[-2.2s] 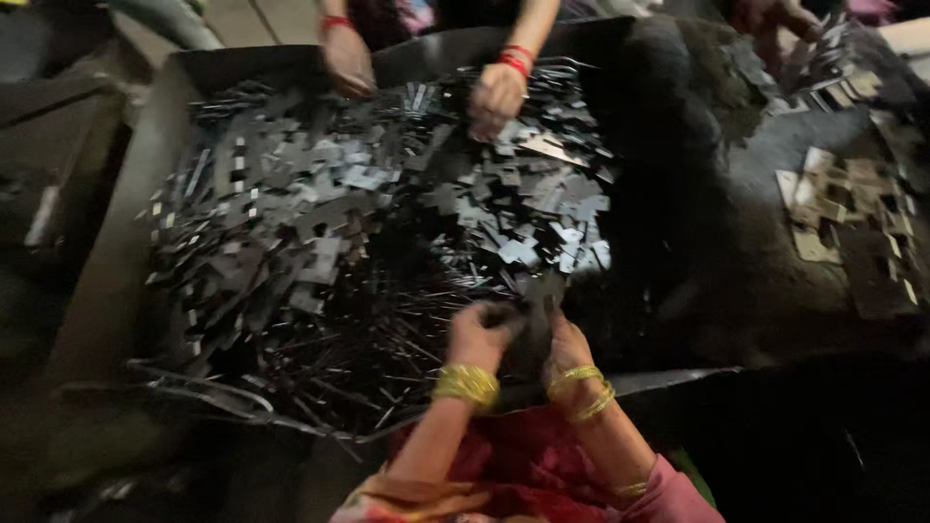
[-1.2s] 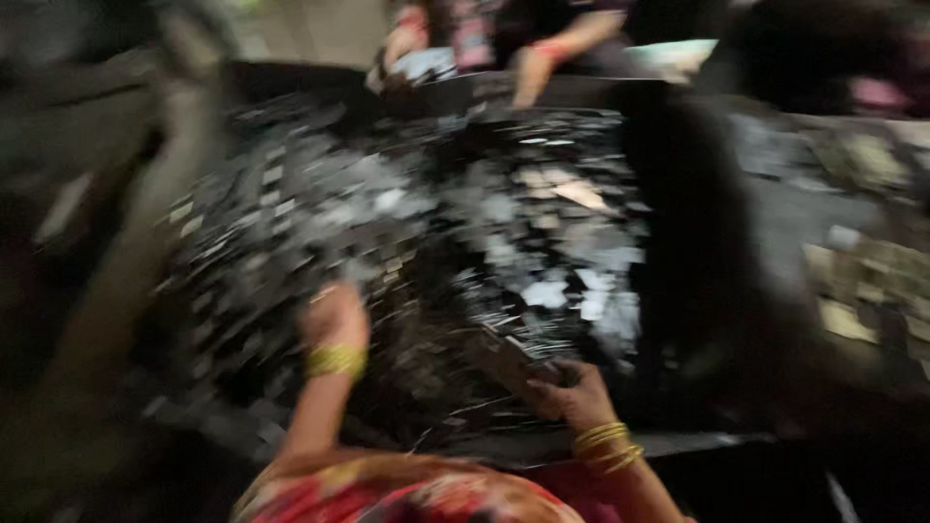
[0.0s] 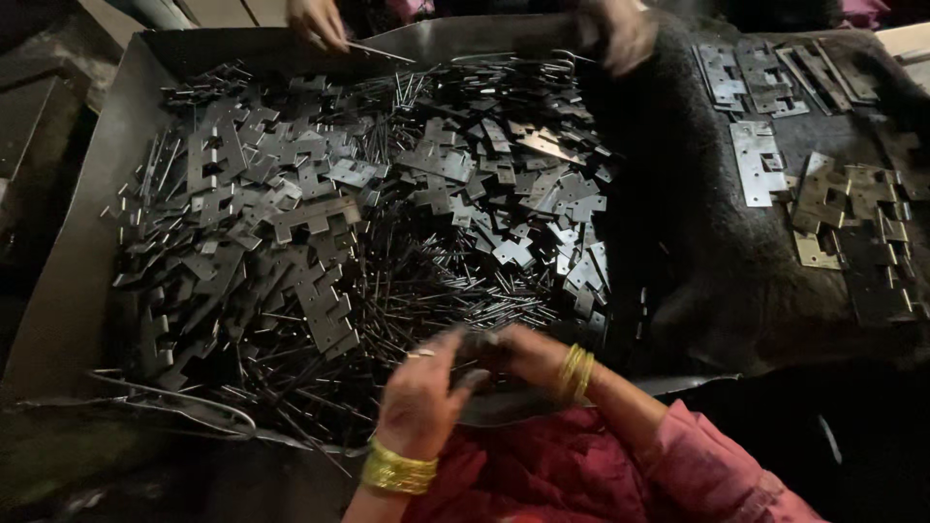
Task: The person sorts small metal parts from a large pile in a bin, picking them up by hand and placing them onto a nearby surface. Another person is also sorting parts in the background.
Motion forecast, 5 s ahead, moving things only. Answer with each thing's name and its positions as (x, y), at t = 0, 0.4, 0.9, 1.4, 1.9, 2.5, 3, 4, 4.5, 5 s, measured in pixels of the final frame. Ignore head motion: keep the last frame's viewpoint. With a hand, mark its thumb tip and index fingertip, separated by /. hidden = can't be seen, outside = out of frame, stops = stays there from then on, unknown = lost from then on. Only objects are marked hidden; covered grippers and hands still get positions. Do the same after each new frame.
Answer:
steel hinge leaf: (468, 349) (453, 314) (466, 291) (477, 270) (422, 320) (517, 326) (490, 359) (752, 165) (771, 185) (771, 185)
steel hinge leaf: hidden (523, 302) (516, 308) (509, 315) (534, 314) (536, 312) (502, 367) (736, 167) (755, 191) (755, 191)
shiny notched hinge leaf: hidden hidden hidden hidden hidden hidden hidden (349, 321) (376, 322) (377, 318)
steel hinge leaf: hidden hidden hidden hidden hidden hidden hidden hidden (403, 355) (459, 303)
left hand: (478, 369)/(459, 335) (458, 311)/(454, 303) (516, 241)/(516, 239) (460, 268)/(454, 279) (410, 336)/(407, 321) (505, 349)/(491, 328) (461, 386)/(466, 358) (373, 326)/(355, 303) (426, 348)/(421, 335) (464, 311)/(466, 305)
right hand: (494, 357)/(482, 346) (516, 306)/(517, 304) (503, 320)/(501, 313) (513, 321)/(506, 313) (529, 287)/(526, 288) (540, 295)/(525, 298) (508, 343)/(512, 303) (705, 205)/(744, 169) (508, 310)/(513, 309) (527, 312)/(529, 314)

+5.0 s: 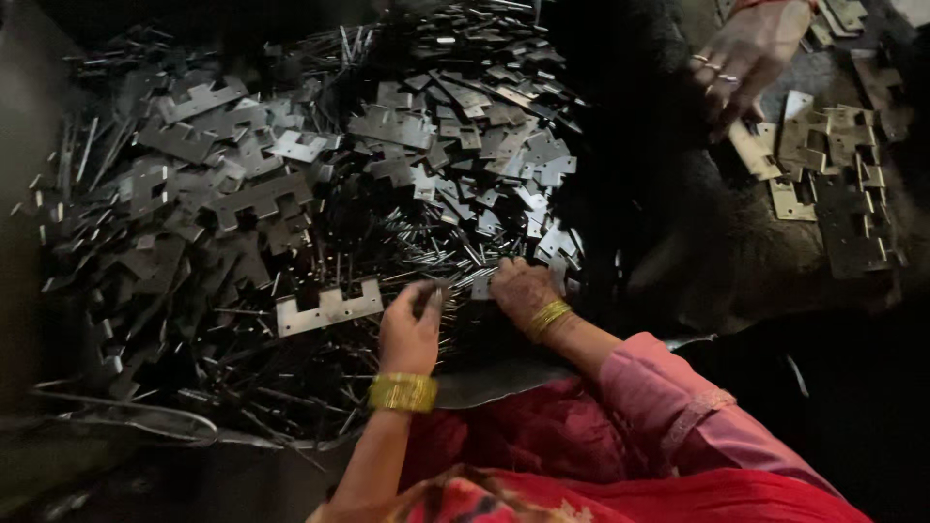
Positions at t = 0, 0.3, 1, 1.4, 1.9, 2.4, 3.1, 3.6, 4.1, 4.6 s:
shiny notched hinge leaf: (330, 309) (330, 309) (330, 309) (330, 309) (330, 309) (343, 315) (482, 347) (506, 309) (517, 339) (516, 311)
steel hinge leaf: (427, 298) (529, 257) (503, 301) (527, 332) (502, 341) (710, 179) (784, 155) stops
steel hinge leaf: (501, 285) (604, 236) (560, 328) (551, 305) (520, 326) (687, 191) (766, 159) stops
steel hinge leaf: hidden hidden hidden hidden hidden hidden hidden hidden (622, 271) (577, 275)
left hand: (439, 295)/(441, 287) (531, 258)/(522, 249) (491, 291)/(490, 281) (520, 381)/(530, 364) (476, 368)/(478, 347) (396, 294)/(393, 267) (499, 347)/(480, 322) (505, 330)/(500, 299) (508, 351)/(515, 314) (486, 294)/(501, 268)
right hand: (507, 288)/(509, 290) (597, 247)/(597, 240) (562, 294)/(550, 294) (546, 296)/(541, 294) (523, 321)/(531, 266) (695, 211)/(713, 198) (525, 309)/(507, 293) (532, 319)/(518, 277) (582, 263)/(586, 256) (589, 279)/(591, 282)

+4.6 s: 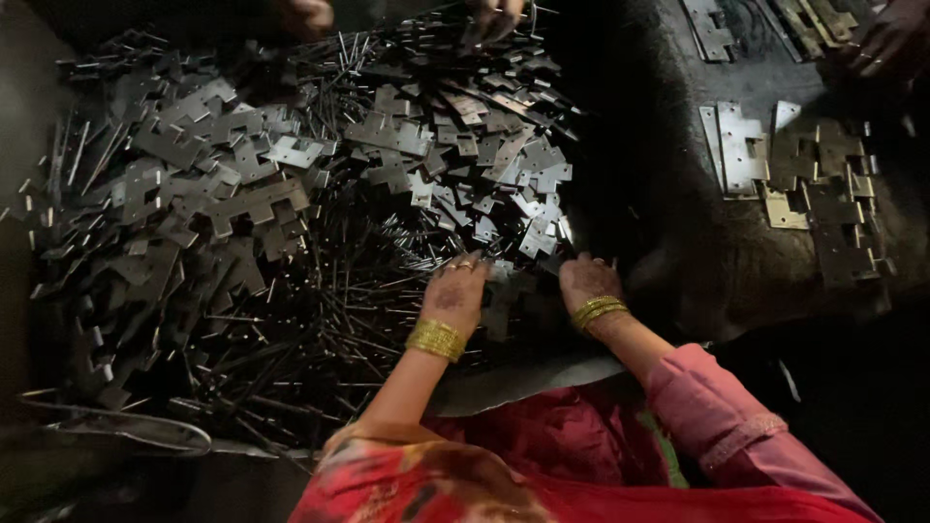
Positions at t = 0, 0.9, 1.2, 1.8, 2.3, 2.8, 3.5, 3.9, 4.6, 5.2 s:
shiny notched hinge leaf: (498, 305) (420, 331) (424, 330) (459, 343) (470, 313) (454, 356) (747, 159) (740, 164) stops
steel hinge leaf: (559, 269) (547, 268) (525, 271) (516, 318) (491, 292) (473, 355) (717, 165) (724, 170) stops
steel hinge leaf: hidden hidden hidden hidden hidden hidden (248, 257) (480, 293) (483, 291) (459, 301)
steel hinge leaf: hidden hidden hidden hidden hidden hidden hidden hidden (547, 282) (567, 274)
left hand: (469, 289)/(485, 263) (419, 336)/(409, 306) (428, 336)/(415, 316) (448, 322)/(434, 295) (471, 323)/(444, 301) (430, 353)/(432, 343) (271, 278)/(232, 259) (492, 348)/(483, 304) (484, 320)/(465, 309) (447, 317)/(437, 307)
right hand: (572, 274)/(575, 276) (535, 266)/(538, 269) (531, 256)/(531, 261) (508, 286)/(498, 291) (487, 287)/(478, 288) (485, 359)/(467, 342) (716, 182)/(755, 172) (535, 283)/(517, 286) (533, 291)/(533, 281) (574, 238)/(563, 246)

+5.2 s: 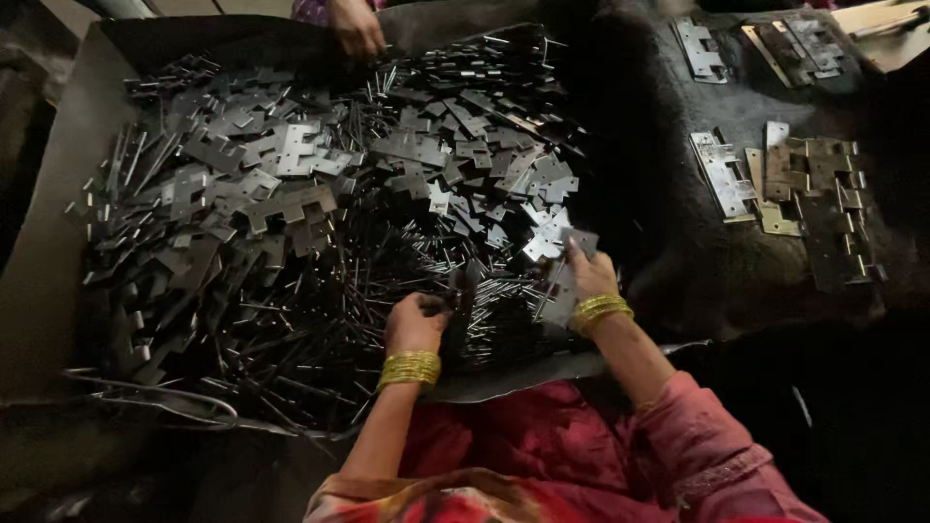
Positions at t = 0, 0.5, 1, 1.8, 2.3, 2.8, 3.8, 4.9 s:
steel hinge leaf: (459, 298) (490, 302) (488, 304) (535, 264) (760, 152) (745, 166) (745, 166) hidden
steel hinge leaf: (564, 279) (513, 299) (508, 292) (525, 279) (742, 157) (729, 171) (729, 171) hidden
steel hinge leaf: hidden hidden hidden hidden (383, 228) (394, 272) (483, 258) (419, 316)
steel hinge leaf: hidden hidden hidden hidden hidden (508, 233) (562, 297) (439, 319)
left hand: (447, 314)/(439, 305) (488, 306)/(483, 291) (482, 324)/(462, 303) (267, 239)/(260, 234) (374, 234)/(393, 222) (399, 276)/(410, 261) (480, 256)/(478, 242) (412, 325)/(415, 307)
right hand: (569, 241)/(558, 250) (520, 289)/(509, 289) (502, 286)/(496, 284) (549, 287)/(554, 265) (698, 182)/(702, 172) (498, 269)/(500, 260) (552, 279)/(549, 269) (460, 329)/(450, 306)

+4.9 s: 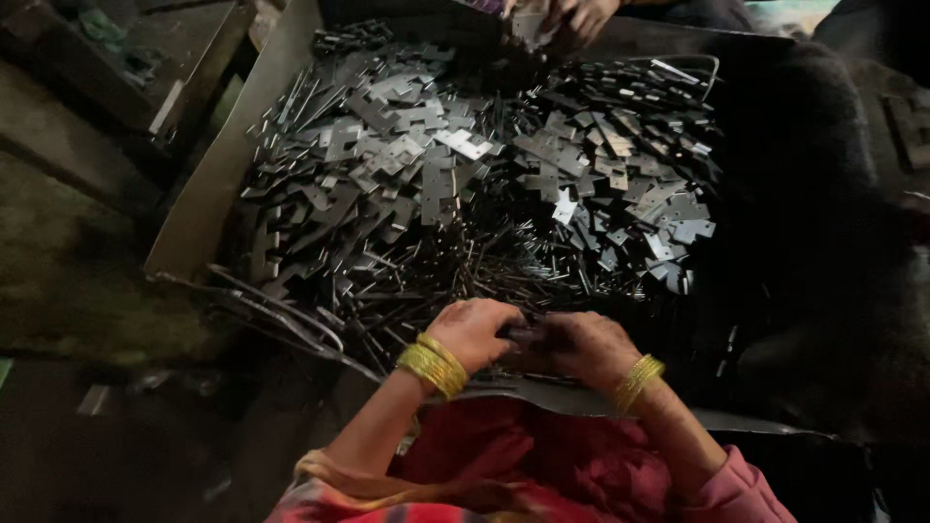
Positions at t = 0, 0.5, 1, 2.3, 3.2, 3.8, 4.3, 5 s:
steel hinge leaf: (526, 331) (809, 241) outside outside outside hidden hidden hidden
steel hinge leaf: (543, 340) (780, 246) outside outside outside hidden hidden hidden
steel hinge leaf: hidden hidden (680, 282) (717, 350) (637, 352) (595, 352) (680, 290) (921, 270)
steel hinge leaf: hidden hidden hidden (564, 226) (620, 300) (574, 341) (703, 285) outside
steel hinge leaf: hidden hidden hidden hidden hidden hidden (423, 186) (656, 336)
left hand: (509, 335)/(516, 319) (414, 201)/(392, 190) (609, 266)/(629, 260) (568, 264)/(552, 247) (584, 300)/(584, 287) (544, 354)/(552, 335) (432, 213)/(392, 183) (581, 295)/(588, 280)
right hand: (550, 354)/(545, 328) (776, 284)/(793, 283) (693, 323)/(670, 304) (722, 322)/(722, 320) (649, 338)/(626, 333) (602, 342)/(614, 308) (692, 321)/(700, 305) (686, 313)/(598, 311)

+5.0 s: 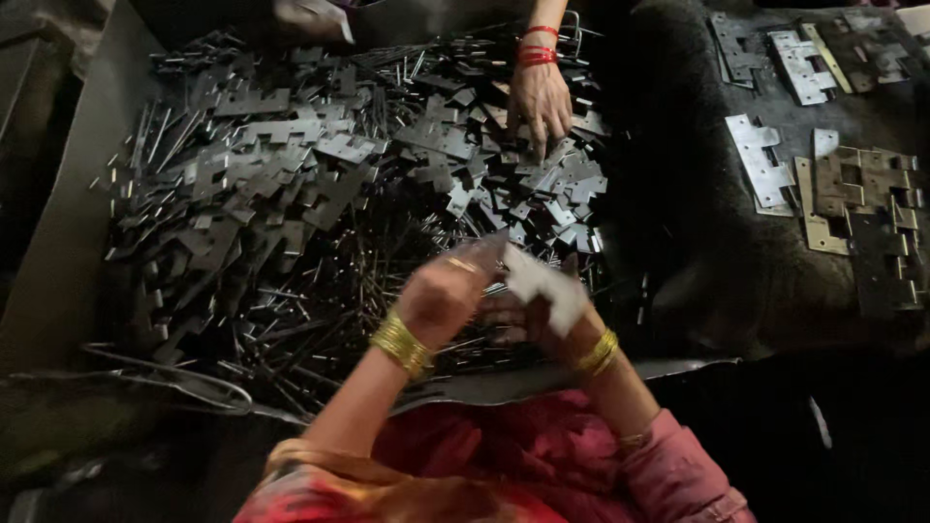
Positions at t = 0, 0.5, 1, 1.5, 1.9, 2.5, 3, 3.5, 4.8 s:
steel hinge leaf: (541, 286) (397, 238) (449, 205) (487, 260) (480, 292) (518, 251) (762, 180) (773, 173) hidden
steel hinge leaf: hidden (455, 218) (568, 228) (536, 296) (503, 281) (507, 264) (744, 184) (756, 179) hidden
steel hinge leaf: hidden hidden hidden hidden hidden hidden (320, 172) (480, 278) (605, 226)
left hand: (481, 263)/(484, 247) (391, 260)/(387, 233) (463, 212)/(451, 221) (479, 289)/(468, 268) (485, 311)/(471, 289) (312, 190)/(315, 203) (343, 204)/(330, 195) (452, 285)/(461, 295) (444, 276)/(432, 285)
right hand: (575, 255)/(501, 274) (469, 234)/(479, 232) (568, 255)/(568, 243) (539, 279)/(528, 280) (502, 279)/(498, 275) (542, 282)/(547, 275) (738, 205)/(812, 192) (492, 282)/(486, 256) (598, 231)/(604, 226)

